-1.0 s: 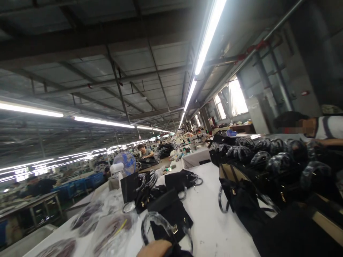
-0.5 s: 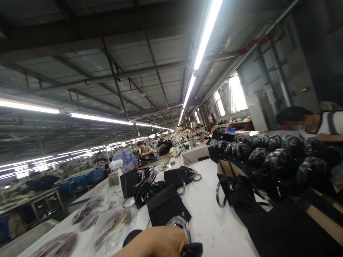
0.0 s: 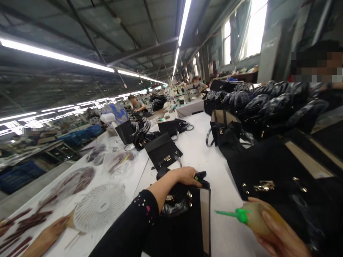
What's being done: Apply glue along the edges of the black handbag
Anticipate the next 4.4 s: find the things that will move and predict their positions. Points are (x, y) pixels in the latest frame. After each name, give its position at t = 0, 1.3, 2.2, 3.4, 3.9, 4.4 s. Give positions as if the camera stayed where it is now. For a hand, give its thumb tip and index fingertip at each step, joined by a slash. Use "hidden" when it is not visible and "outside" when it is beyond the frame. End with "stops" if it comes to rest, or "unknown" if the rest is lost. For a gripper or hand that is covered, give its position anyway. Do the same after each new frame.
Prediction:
black handbag with beige lining: (180, 223) (181, 245) (181, 247) (183, 242) (183, 234) (182, 227)
glue bottle with green nozzle: (258, 219) (239, 217) (237, 220) (241, 230) (239, 227) (237, 223)
left hand: (201, 189)/(196, 187) (203, 203)/(199, 202) (204, 203)/(200, 202) (203, 204)/(199, 202) (208, 184)/(205, 181) (203, 197)/(198, 195)
right hand: (264, 213)/(251, 203) (239, 217)/(236, 212) (241, 222)/(233, 214) (239, 227)/(236, 228) unknown

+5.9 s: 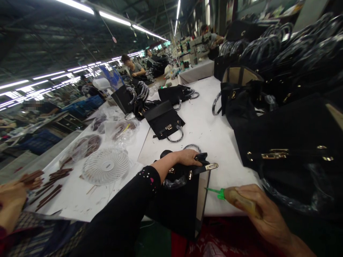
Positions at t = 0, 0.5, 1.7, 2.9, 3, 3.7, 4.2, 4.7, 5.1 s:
black handbag with beige lining: (178, 196) (180, 197) (178, 169) (179, 183) (179, 183) (176, 188) (178, 190) (175, 201) (173, 204)
glue bottle with green nozzle: (239, 200) (238, 223) (233, 189) (232, 183) (232, 183) (232, 183) (230, 196) (233, 194) (235, 195)
left hand: (202, 167)/(199, 166) (202, 168)/(199, 166) (188, 145)/(190, 140) (176, 160)/(182, 156) (176, 161)/(182, 157) (176, 166)/(182, 166) (175, 171)/(183, 170) (172, 182)/(181, 181) (170, 189)/(180, 186)
right hand: (242, 205)/(238, 199) (240, 225)/(234, 217) (234, 191)/(229, 186) (230, 184)/(227, 181) (228, 182)/(228, 183) (230, 185)/(228, 180) (229, 193)/(227, 193) (230, 193)/(229, 193) (233, 193)/(232, 195)

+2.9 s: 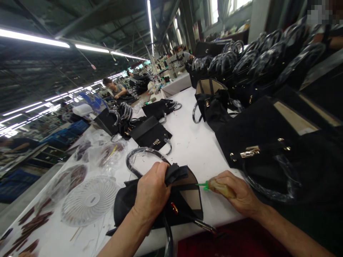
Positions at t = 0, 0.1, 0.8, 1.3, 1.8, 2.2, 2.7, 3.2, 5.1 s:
black handbag with beige lining: (169, 201) (169, 202) (166, 208) (167, 211) (164, 224) (163, 229) (163, 236) (163, 240) hidden
glue bottle with green nozzle: (220, 188) (221, 189) (221, 189) (222, 203) (225, 200) (226, 200) (225, 204) (229, 215) (223, 185)
left hand: (164, 177)/(169, 172) (164, 178)/(169, 173) (164, 184)/(170, 183) (163, 190)/(169, 187) (160, 204)/(168, 200) (159, 211)/(168, 206) (158, 230)/(170, 218) (161, 235)/(171, 224) unknown
right hand: (219, 190)/(216, 188) (217, 188)/(217, 189) (219, 191)/(217, 186) (220, 199)/(219, 199) (221, 199)/(221, 199) (223, 199)/(224, 201) (225, 205)/(223, 206) (226, 209)/(228, 213) (223, 186)/(224, 186)

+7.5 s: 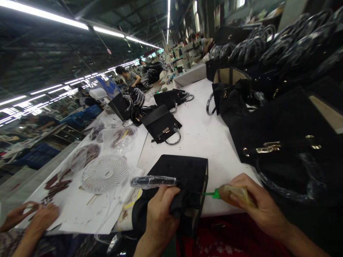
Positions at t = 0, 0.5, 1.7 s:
glue bottle with green nozzle: (234, 195) (239, 214) (237, 216)
right hand: (233, 195)/(231, 197) (238, 209)/(234, 206) (238, 226)/(234, 225)

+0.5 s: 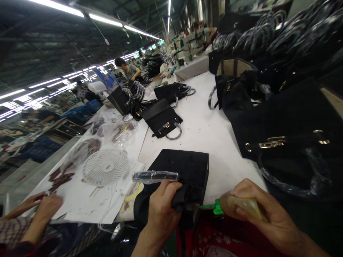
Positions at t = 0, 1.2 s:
right hand: (238, 203)/(235, 199) (238, 219)/(234, 218)

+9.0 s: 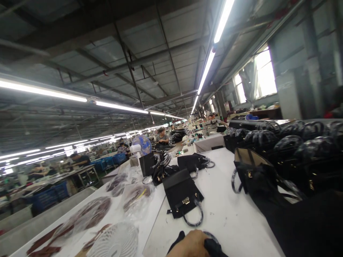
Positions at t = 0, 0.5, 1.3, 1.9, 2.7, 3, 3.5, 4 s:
black handbag with beige lining: (213, 249) outside outside outside outside outside outside outside

